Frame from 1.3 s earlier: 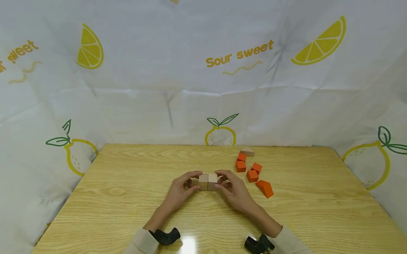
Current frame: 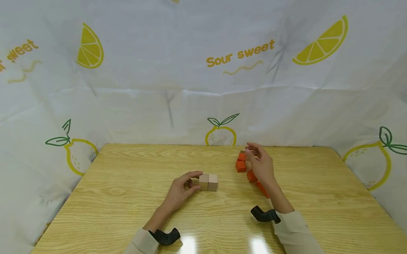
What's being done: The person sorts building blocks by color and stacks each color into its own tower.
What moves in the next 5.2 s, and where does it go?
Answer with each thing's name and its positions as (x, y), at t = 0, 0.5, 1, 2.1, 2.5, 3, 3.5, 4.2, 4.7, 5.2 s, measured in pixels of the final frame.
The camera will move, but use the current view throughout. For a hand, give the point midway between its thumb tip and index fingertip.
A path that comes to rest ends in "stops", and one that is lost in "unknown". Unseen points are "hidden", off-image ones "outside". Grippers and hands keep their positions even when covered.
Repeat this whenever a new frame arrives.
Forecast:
plain wooden triangular block: (244, 152) (244, 152) (244, 152) (246, 150) (246, 150) (248, 151) (249, 150) (243, 150) (230, 160) (216, 171)
right hand: (252, 147) (255, 145) (259, 145) (254, 148) (253, 151) (256, 149) (258, 147) (250, 149) (237, 160) (224, 171)

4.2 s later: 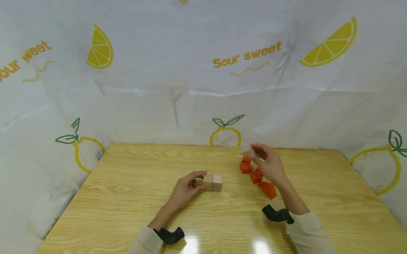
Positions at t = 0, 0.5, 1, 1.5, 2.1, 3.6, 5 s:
plain wooden triangular block: (248, 151) (234, 161) (221, 172) (215, 176) stops
left hand: (209, 181) (210, 181) (209, 181) (209, 181) (210, 181) (206, 180) (255, 199)
right hand: (255, 151) (242, 161) (228, 172) (222, 176) (219, 177) (228, 179) (266, 181)

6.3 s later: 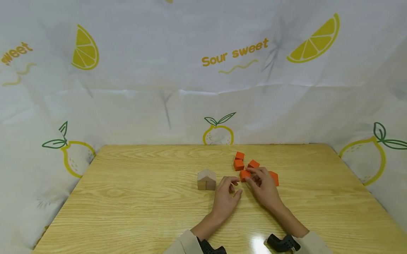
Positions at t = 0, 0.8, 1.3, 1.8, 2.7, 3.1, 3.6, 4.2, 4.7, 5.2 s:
orange cube: (245, 175) (239, 183) stops
orange cube: (254, 164) (254, 164) (254, 164) (254, 164) (254, 164) (254, 164) (253, 166) (253, 168) (251, 175) (247, 182)
right hand: (251, 175) (245, 183) (245, 185) (253, 176) (264, 168) (262, 166) (260, 167) (261, 169) (259, 176) (255, 182)

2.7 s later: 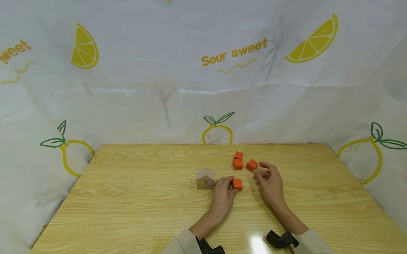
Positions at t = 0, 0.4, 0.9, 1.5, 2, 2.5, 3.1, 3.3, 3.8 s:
orange cube: (252, 165) (252, 165) (252, 165) (252, 168) (250, 174) (246, 181) stops
right hand: (262, 168) (261, 165) (259, 166) (260, 169) (257, 176) (254, 181) stops

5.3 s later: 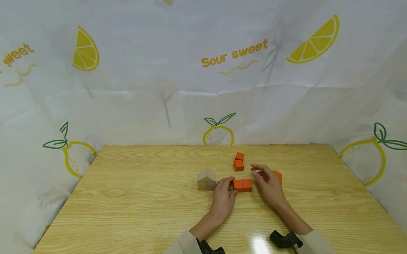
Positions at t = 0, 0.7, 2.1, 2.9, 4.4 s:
orange cube: (238, 166) (238, 166) (240, 164) (241, 166) (240, 178)
right hand: (258, 170) (249, 165) (246, 165) (248, 166) (249, 178)

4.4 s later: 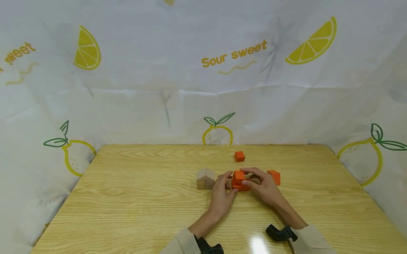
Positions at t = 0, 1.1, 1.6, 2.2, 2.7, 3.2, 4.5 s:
right hand: (248, 177) (246, 181) (246, 181) (252, 173) (255, 166) (251, 162) (246, 156)

